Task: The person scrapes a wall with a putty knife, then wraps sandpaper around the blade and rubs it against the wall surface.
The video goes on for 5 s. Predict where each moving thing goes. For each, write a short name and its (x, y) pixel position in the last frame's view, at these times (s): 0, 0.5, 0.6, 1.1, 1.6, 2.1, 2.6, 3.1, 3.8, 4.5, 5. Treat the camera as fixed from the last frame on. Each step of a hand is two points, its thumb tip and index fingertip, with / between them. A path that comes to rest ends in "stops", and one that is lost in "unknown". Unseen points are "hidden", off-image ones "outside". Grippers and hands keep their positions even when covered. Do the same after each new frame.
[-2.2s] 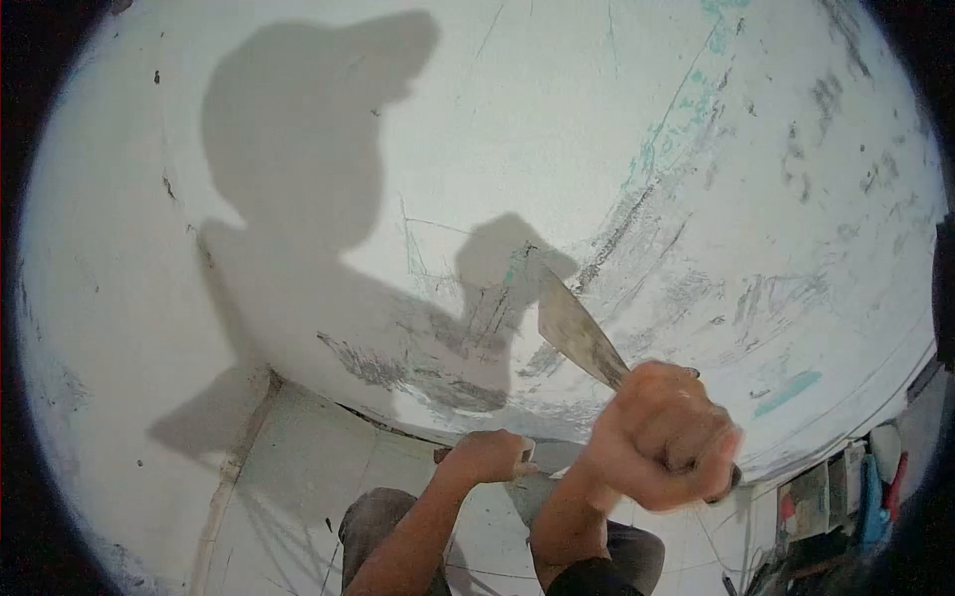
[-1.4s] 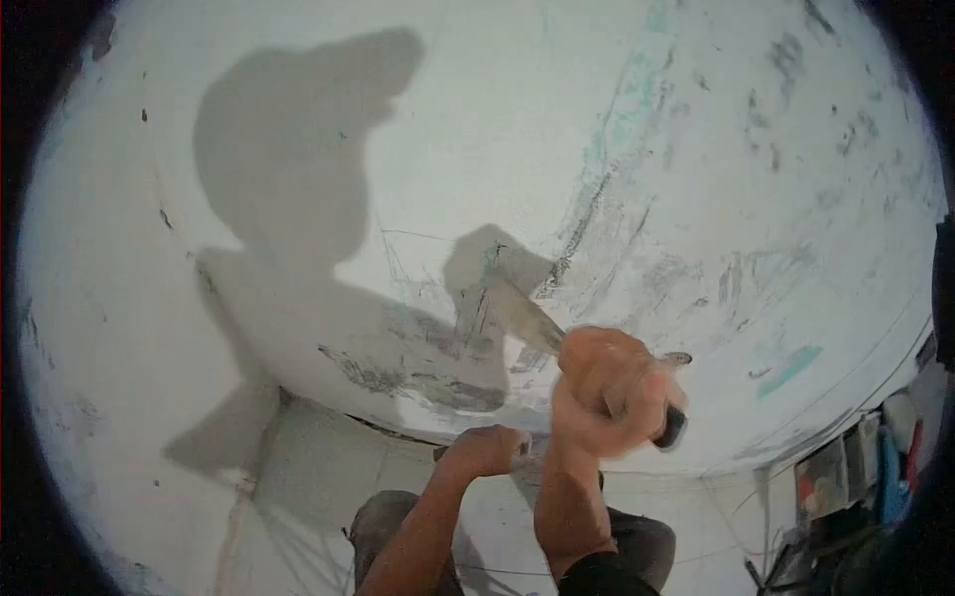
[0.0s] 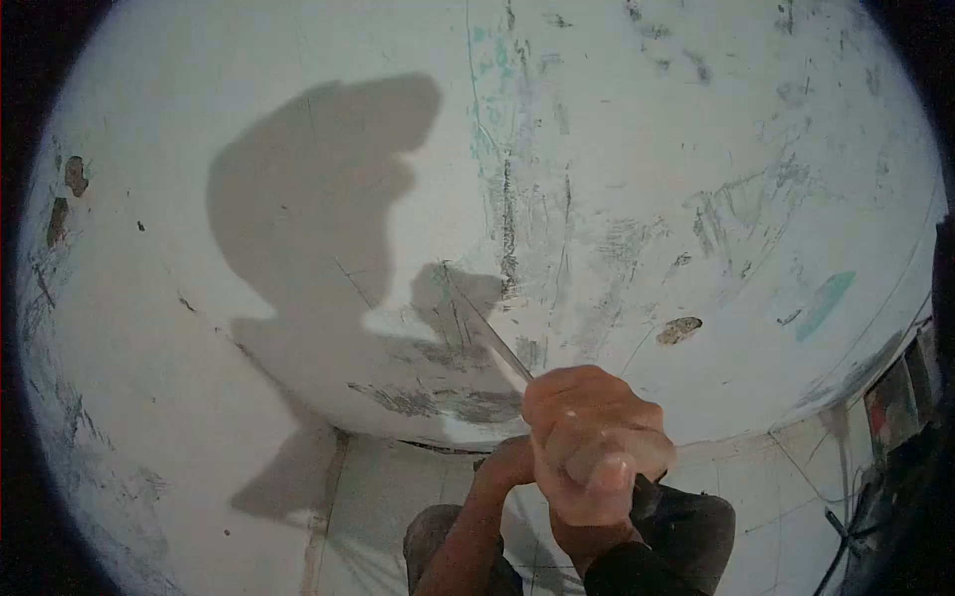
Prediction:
wide metal putty knife with black handle: (510, 362) (506, 352) (508, 346) (510, 361) (510, 354) (626, 437) (677, 419) (553, 470) (453, 385) (410, 385) (407, 390)
scraper with reddish-brown wooden handle: hidden hidden hidden hidden hidden (537, 449) (514, 445) (457, 463) (404, 395) hidden hidden
left hand: (557, 477)/(552, 454) (568, 468)/(561, 446) (563, 469)/(556, 447) (552, 474)/(542, 454) (553, 470)/(543, 451) (545, 466)/(534, 448) (525, 462)/(510, 446) (514, 451)/(508, 441) (370, 367)/(402, 364) (371, 336)/(389, 336) (371, 338)/(392, 341)
right hand: (573, 443)/(567, 467) (538, 413)/(524, 410) (564, 422)/(547, 422) (565, 444)/(550, 459) (553, 401)/(531, 408) (611, 434)/(608, 450) (747, 445)/(713, 422) (571, 509)/(572, 482) (475, 434)/(474, 394) (431, 436)/(442, 404) (425, 435)/(439, 402)

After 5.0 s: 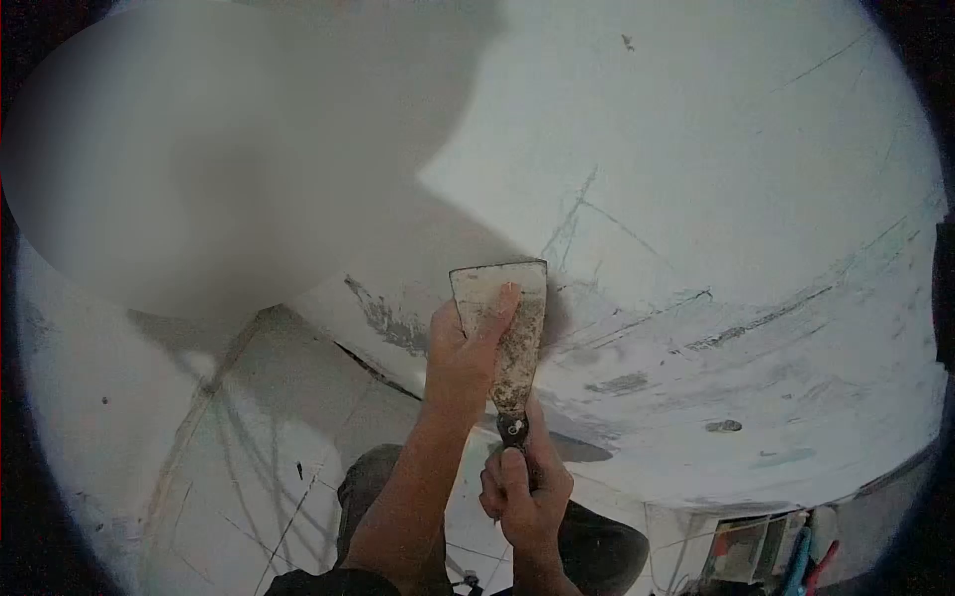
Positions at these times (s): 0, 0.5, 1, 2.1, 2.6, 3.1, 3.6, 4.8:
left hand: (506, 288)/(517, 301) (507, 270)/(519, 285) (519, 294)/(527, 307) (499, 296)/(501, 296) (505, 285)/(514, 292) (512, 283)/(521, 291) (517, 276)/(526, 282) (525, 290)/(531, 293)

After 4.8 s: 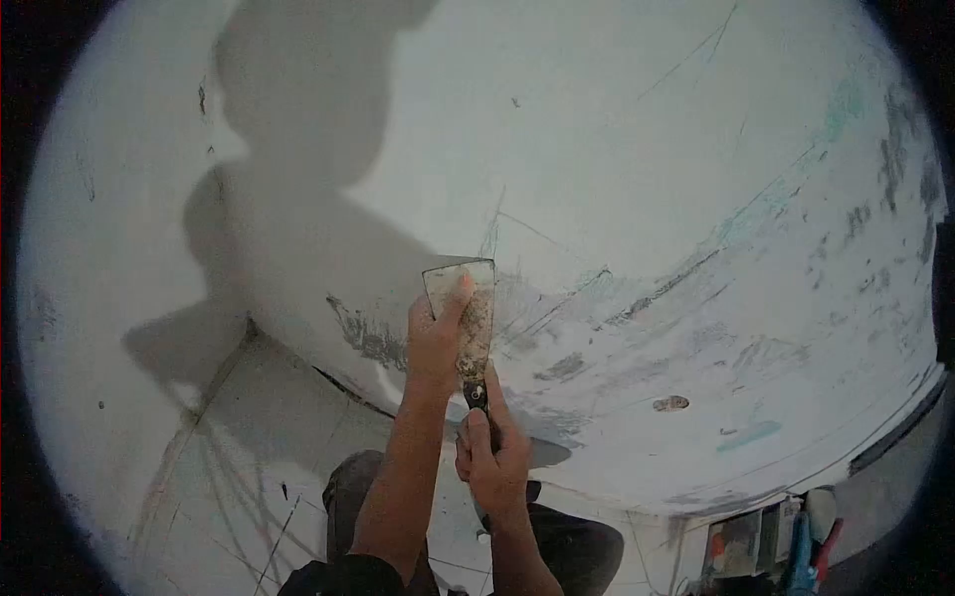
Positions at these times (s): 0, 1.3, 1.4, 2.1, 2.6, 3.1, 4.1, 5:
wide metal putty knife with black handle: (473, 355) (466, 354) (466, 354) (466, 330) (459, 355) (497, 353) (494, 353) (494, 342)
left hand: (466, 280)/(473, 287) (457, 278)/(456, 283) (457, 280)/(454, 283) (444, 255)/(442, 252) (456, 275)/(459, 287) (495, 278)/(484, 280) (482, 280)/(484, 304) (469, 271)/(465, 283)
right hand: (478, 414)/(488, 375) (471, 410)/(484, 368) (469, 411)/(483, 369) (469, 385)/(488, 342) (459, 407)/(474, 370) (480, 409)/(508, 374) (476, 404)/(510, 367) (481, 407)/(511, 367)

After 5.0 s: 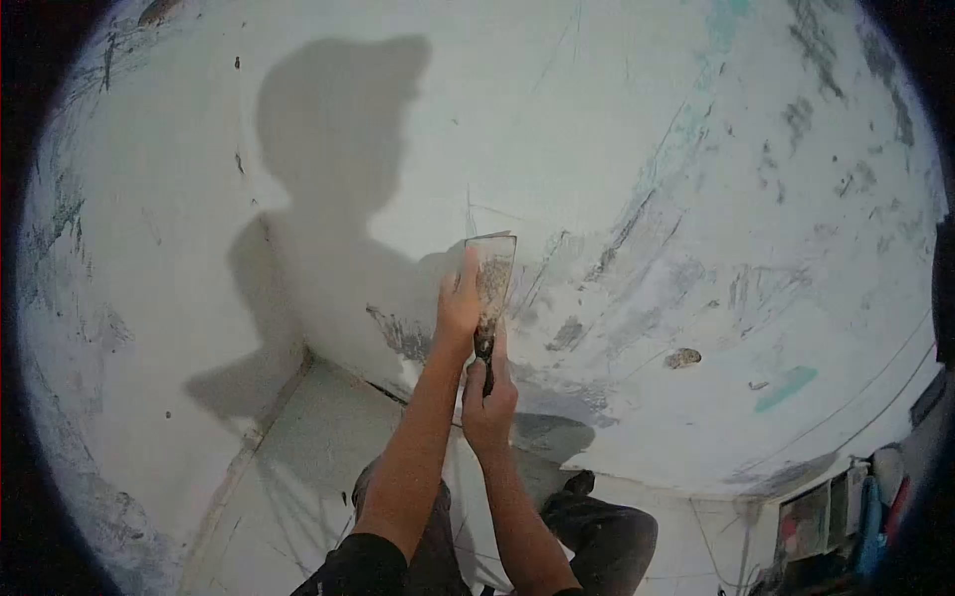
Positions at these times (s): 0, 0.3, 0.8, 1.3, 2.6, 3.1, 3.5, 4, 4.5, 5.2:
wide metal putty knife with black handle: (489, 310) (495, 314) (492, 304) (492, 287) (495, 276) (495, 280) (495, 267) (481, 236) (527, 511) (524, 467)
scraper with reddish-brown wooden handle: hidden (475, 328) (413, 363) (412, 355) (418, 346) (416, 345) hidden hidden hidden hidden
left hand: (461, 256)/(465, 270) (472, 285)/(481, 289) (515, 311)/(481, 252) (501, 292)/(474, 244) (510, 277)/(479, 229) (508, 273)/(481, 227) unknown
right hand: (481, 363)/(504, 328) (486, 363)/(512, 327) (473, 360)/(484, 333) (462, 350)/(477, 327) (469, 337)/(493, 312) (478, 333)/(497, 304) (475, 327)/(499, 297) (480, 291)/(495, 253) (539, 514)/(535, 503) (541, 488)/(536, 464)

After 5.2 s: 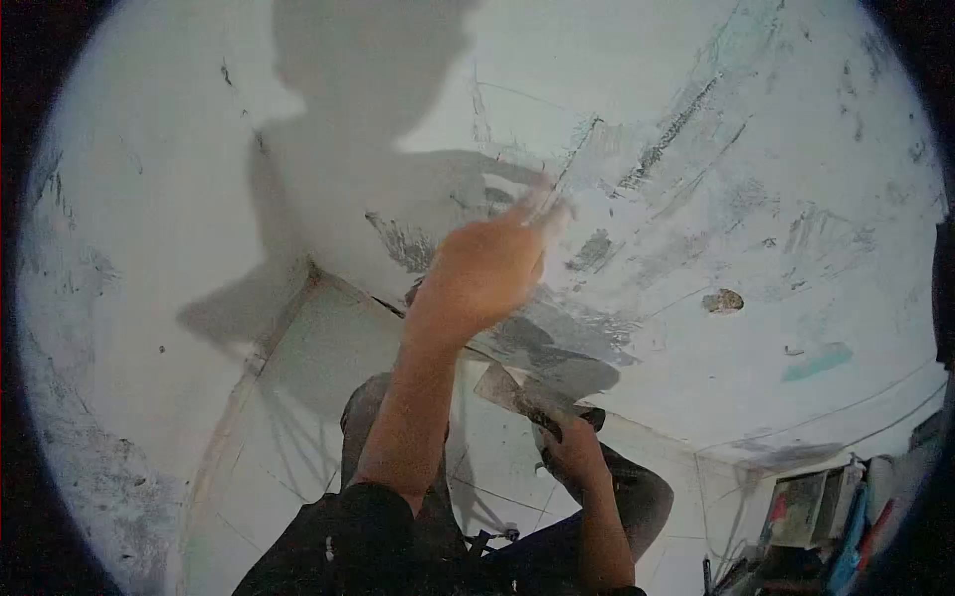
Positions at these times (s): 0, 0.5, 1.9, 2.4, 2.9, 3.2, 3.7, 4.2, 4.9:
wide metal putty knife with black handle: (530, 405) (567, 305) (566, 263) (560, 267) (550, 312) (558, 224) (529, 230) (542, 246) (542, 295)
left hand: (537, 266)/(549, 212) (536, 283)/(541, 215) (547, 271)/(543, 203) (552, 256)/(551, 202) (537, 255)/(539, 201) (543, 264)/(555, 210) (527, 243)/(524, 193) (530, 257)/(543, 212) (531, 238)/(549, 195)
right hand: (546, 431)/(544, 402) (558, 350)/(572, 318) (549, 326)/(571, 297) (538, 335)/(554, 306) (537, 358)/(533, 338) (548, 290)/(532, 286) (493, 292)/(489, 275) (522, 287)/(514, 280) (531, 340)/(516, 337)

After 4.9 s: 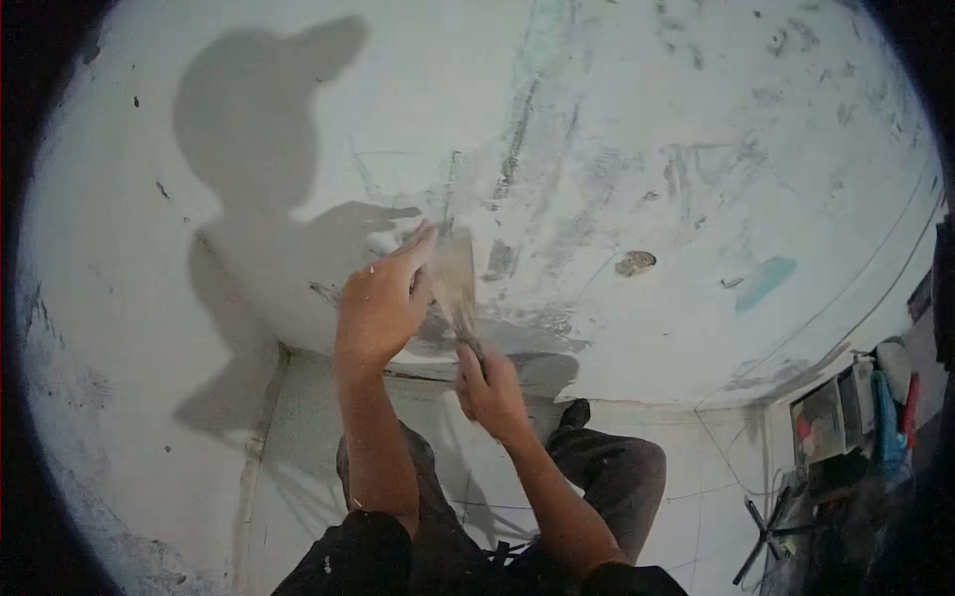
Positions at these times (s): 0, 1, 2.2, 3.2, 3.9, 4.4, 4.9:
wide metal putty knife with black handle: (461, 310) hidden (519, 442) (517, 440) (529, 375) (516, 366) (460, 266)
scraper with reddish-brown wooden handle: hidden (402, 336) (210, 334) (135, 496) (293, 318) hidden hidden
left hand: (423, 266)/(431, 228) (402, 290)/(401, 317) (239, 334)/(217, 327) (156, 452)/(139, 484) (218, 283)/(240, 314) (468, 314)/(482, 314) (442, 215)/(448, 236)
right hand: (461, 350)/(452, 351) (555, 451)/(565, 447) (534, 450)/(542, 437) (531, 451)/(536, 439) (534, 407)/(539, 394) (520, 396)/(525, 376) (473, 316)/(470, 272)

